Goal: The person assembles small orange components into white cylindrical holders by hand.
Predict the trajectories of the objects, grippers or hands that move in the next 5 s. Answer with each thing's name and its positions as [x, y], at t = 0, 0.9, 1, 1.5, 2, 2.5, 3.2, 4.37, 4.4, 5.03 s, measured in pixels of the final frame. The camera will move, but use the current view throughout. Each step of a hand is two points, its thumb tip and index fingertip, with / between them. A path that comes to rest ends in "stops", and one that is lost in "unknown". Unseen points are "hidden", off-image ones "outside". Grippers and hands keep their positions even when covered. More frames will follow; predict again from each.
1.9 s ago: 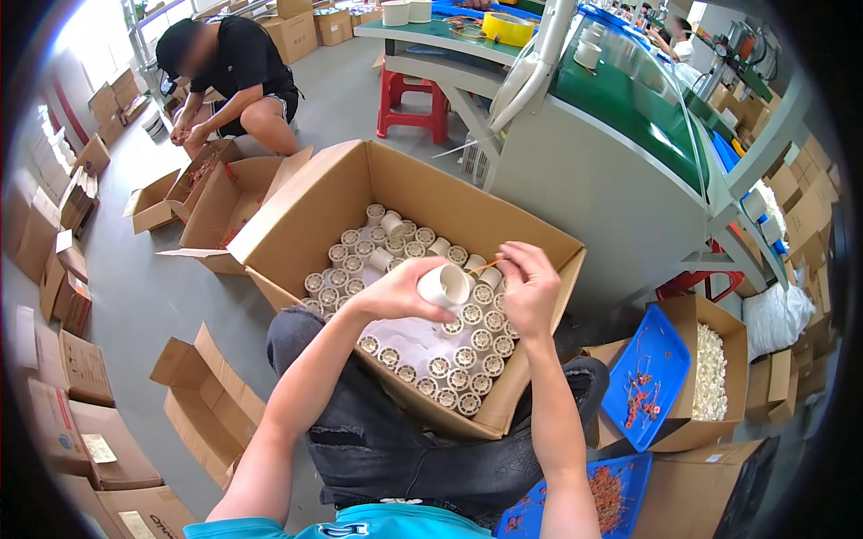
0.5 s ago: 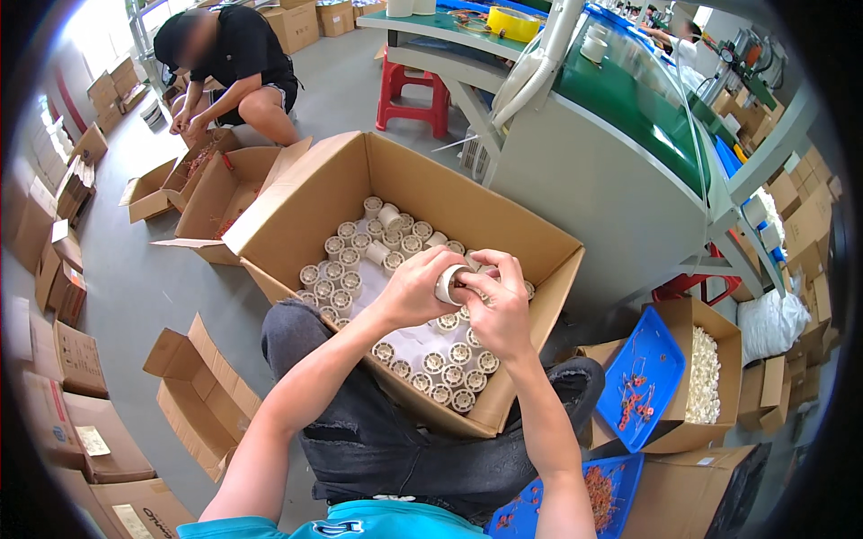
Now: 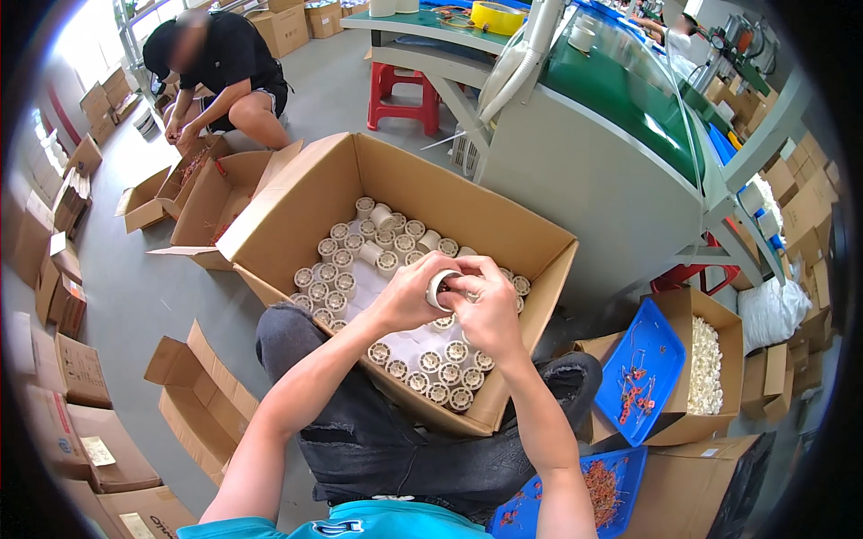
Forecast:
white cylindrical holder: [444, 290] [433, 293] [430, 294] [524, 242] [575, 44] stops
white cylindrical holder: [444, 319] [444, 319] [444, 319] [444, 319] [444, 319] [460, 306] [491, 310] [414, 252] [416, 254] [444, 257]
small orange wired component: hidden hidden hidden hidden hidden hidden [644, 401] [471, 258] [473, 261] [520, 256]
left hand: [457, 306]/[457, 269] [446, 309]/[449, 275] [446, 309]/[449, 273] [478, 316]/[476, 242] [449, 336]/[466, 315] [454, 342]/[462, 321] [475, 335]/[479, 300] [448, 270]/[445, 256] [451, 274]/[447, 259] [460, 277]/[450, 241]
right hand: [447, 295]/[444, 279] [441, 295]/[433, 286] [440, 295]/[431, 288] [522, 249]/[534, 236] [577, 42]/[609, 40] [644, 158]/[665, 132] [651, 402]/[653, 400] [480, 258]/[477, 248] [484, 260]/[482, 249] [524, 261]/[534, 249]

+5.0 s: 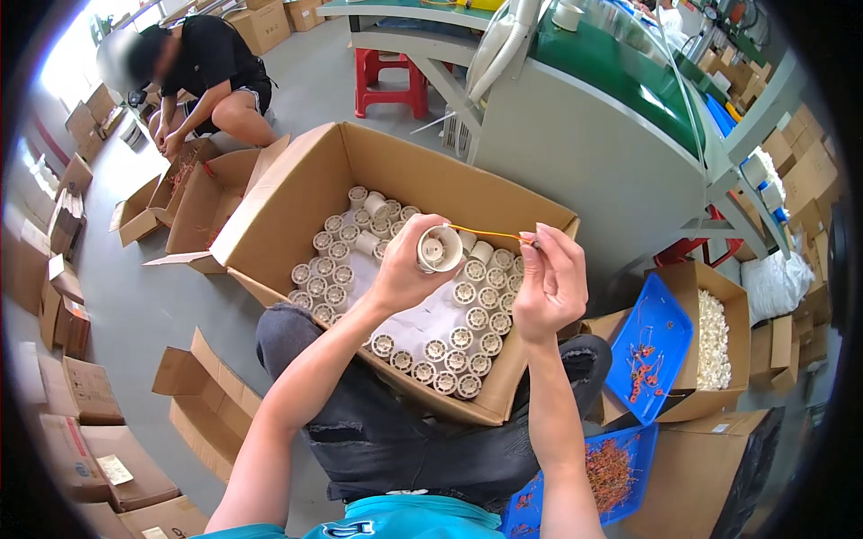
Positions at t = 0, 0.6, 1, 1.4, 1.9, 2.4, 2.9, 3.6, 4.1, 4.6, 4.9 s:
white cylindrical holder: [438, 248] [430, 242] [440, 251] [457, 272] [459, 271] [453, 275] [482, 252] [571, 203] [576, 22] [564, 18] [564, 18]
white cylindrical holder: [436, 349] [436, 349] [436, 349] [436, 349] [436, 349] [436, 349] [436, 349] [458, 340] [491, 252] [486, 262] [490, 277]
small orange wired component: [519, 239] [471, 254] [464, 255] [458, 273] [455, 274] [449, 278] [477, 256] [536, 203] hidden hidden hidden
left hand: [459, 263]/[445, 226] [445, 246]/[426, 215] [447, 256]/[438, 224] [452, 281]/[463, 246] [459, 284]/[466, 251] [446, 287]/[457, 256] [464, 292]/[452, 223] [444, 360]/[441, 342] [506, 274]/[507, 248] [500, 293]/[502, 264] [503, 303]/[499, 285]
right hand: [524, 243]/[534, 230] [481, 262]/[489, 249] [467, 265]/[473, 247] [453, 278]/[452, 265] [453, 279]/[451, 266] [445, 278]/[444, 269] [467, 261]/[477, 251] [571, 199]/[581, 189] [564, 27]/[595, 15] [630, 102]/[663, 88] [682, 342]/[692, 335]

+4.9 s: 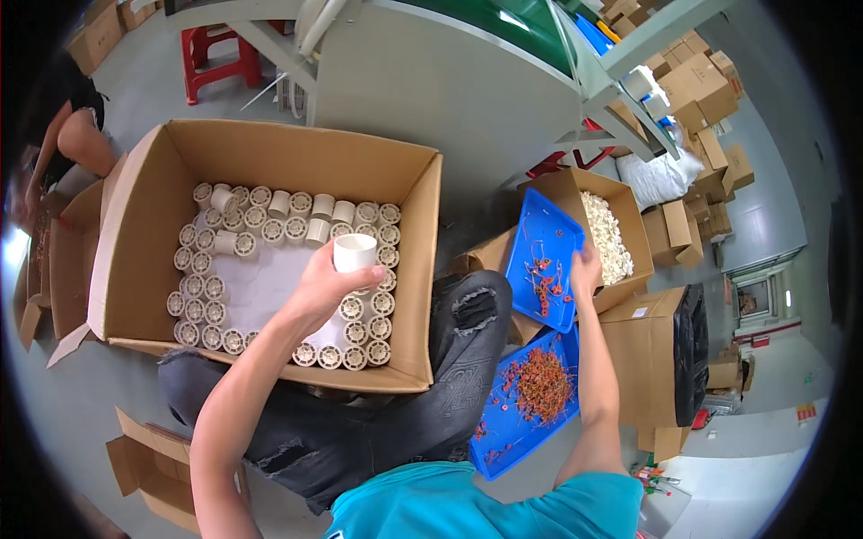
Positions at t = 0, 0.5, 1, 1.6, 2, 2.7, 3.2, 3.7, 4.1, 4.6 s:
white cylindrical holder: [355, 255] [341, 262] [367, 294] [316, 249] [274, 224] [277, 223] [282, 229] [314, 256] [314, 256] [316, 263]
small orange wired component: hidden [546, 290] [446, 212] [345, 203] [372, 189] [332, 222] [335, 220] [317, 252] [314, 255] [316, 262]
left hand: [378, 273]/[367, 253] [365, 268]/[355, 261] [374, 303]/[365, 266] [329, 266]/[312, 230] [301, 234]/[274, 194] [295, 226]/[271, 189] [295, 236]/[279, 195] [325, 267]/[320, 224] [328, 269]/[319, 228] [329, 274]/[319, 232]
right hand: [572, 248]/[581, 240] [555, 287]/[559, 287] [463, 225]/[458, 215] [343, 211]/[342, 190] [375, 200]/[379, 177] [334, 231]/[332, 209] [336, 230]/[335, 209] [315, 261]/[310, 242] [316, 262]/[310, 244] [316, 264]/[305, 253]

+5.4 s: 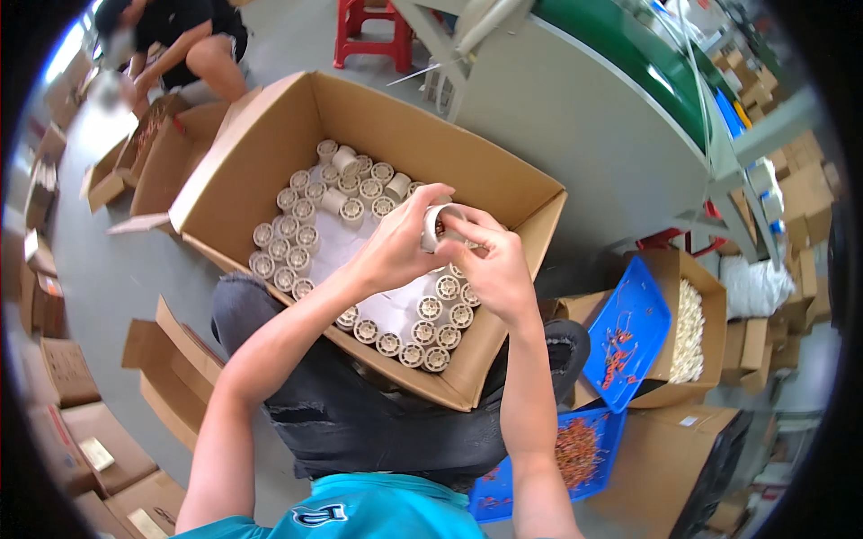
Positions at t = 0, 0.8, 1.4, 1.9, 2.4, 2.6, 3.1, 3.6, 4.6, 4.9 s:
white cylindrical holder: [441, 229] outside hidden hidden hidden hidden hidden hidden hidden hidden
white cylindrical holder: [429, 307] [429, 307] [429, 307] [429, 307] [429, 307] [429, 307] [439, 290] [332, 189] [399, 250] [393, 227]
small orange wired component: hidden hidden hidden hidden hidden hidden [596, 315] [465, 216] [488, 215] [453, 237]
left hand: [447, 258]/[448, 196] [408, 365]/[410, 244] [451, 250]/[444, 183] [611, 239]/[617, 212] [423, 265]/[424, 255] [447, 324]/[446, 297] [439, 320]/[435, 301] [368, 193]/[376, 171] [418, 281]/[420, 242] [419, 237]/[405, 199]
right hand: [435, 246]/[436, 218] outside [664, 154]/[693, 133] [551, 269]/[549, 250] [616, 333]/[619, 318] [659, 374]/[665, 362] [610, 310]/[617, 289] [476, 217]/[470, 196] [499, 224]/[505, 209] [477, 249]/[487, 236]

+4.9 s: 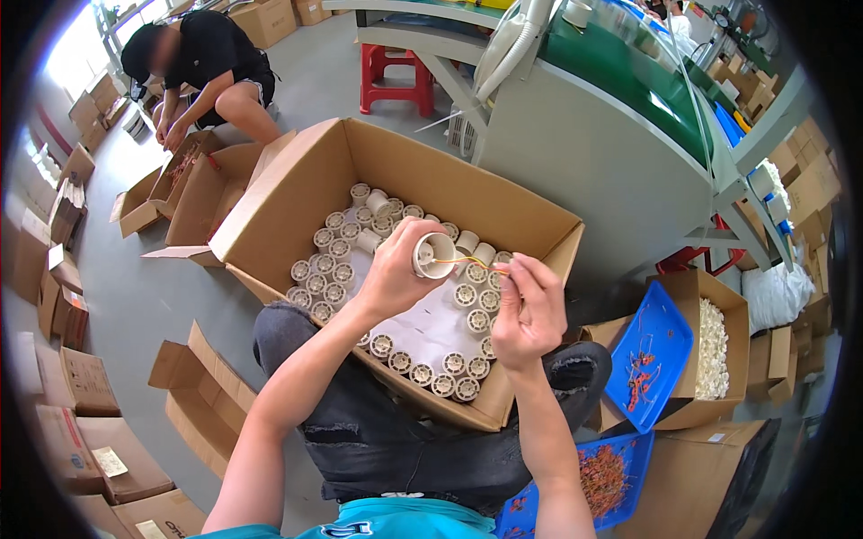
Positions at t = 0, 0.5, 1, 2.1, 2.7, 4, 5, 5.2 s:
white cylindrical holder: [434, 255] [436, 263] [435, 268] [451, 291] [447, 290] [622, 53] hidden hidden
white cylindrical holder: [454, 364] [454, 364] [454, 364] [454, 364] [454, 364] [459, 364] [489, 310] [500, 303]
small orange wired component: [485, 265] [472, 273] [457, 283] [453, 291] [450, 292] hidden hidden hidden
left hand: [455, 268]/[441, 233] [451, 274]/[447, 239] [452, 283]/[450, 246] [454, 303]/[465, 269] [450, 302]/[461, 271] [459, 387]/[460, 367] [465, 334]/[481, 307] [482, 331]/[498, 302]
right hand: [507, 275]/[516, 263] [485, 285]/[486, 270] [461, 295]/[458, 274] [452, 295]/[449, 281] [446, 293]/[444, 280] [603, 36]/[632, 44] [671, 384]/[674, 380] [639, 386]/[643, 388]

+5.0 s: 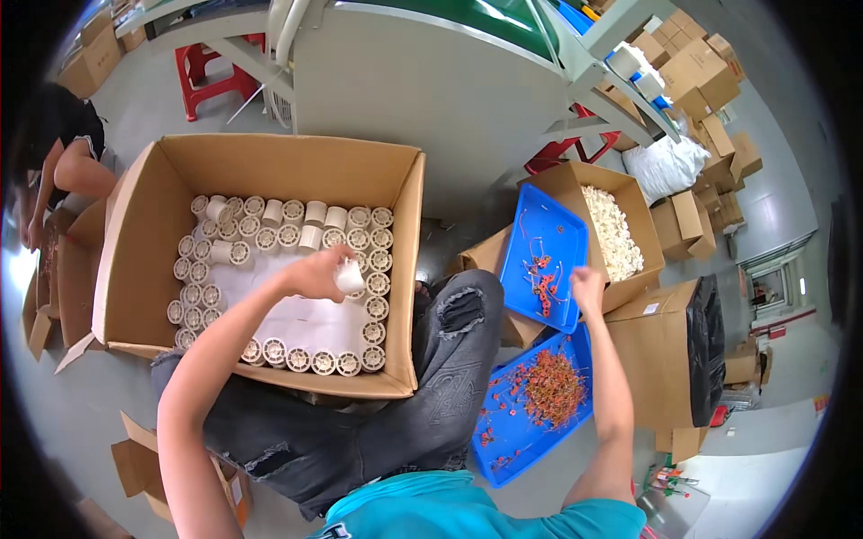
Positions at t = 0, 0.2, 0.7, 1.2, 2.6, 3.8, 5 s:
white cylindrical holder: [348, 276] [342, 271] [315, 267] [237, 248] [251, 245] [281, 269] [286, 238]
small orange wired component: hidden [536, 282] [549, 220] [266, 218] [278, 246] [281, 268] hidden
left hand: [337, 308]/[343, 275] [343, 305]/[349, 267] [338, 296]/[331, 262] [261, 268]/[249, 244] [279, 244]/[249, 216] [294, 274]/[282, 239] [293, 269]/[271, 206]
right hand: [571, 275]/[573, 270] [539, 286]/[544, 287] [546, 226]/[544, 215] [276, 239]/[272, 226] [289, 251]/[288, 232] [279, 273]/[270, 256] [282, 263]/[290, 252]

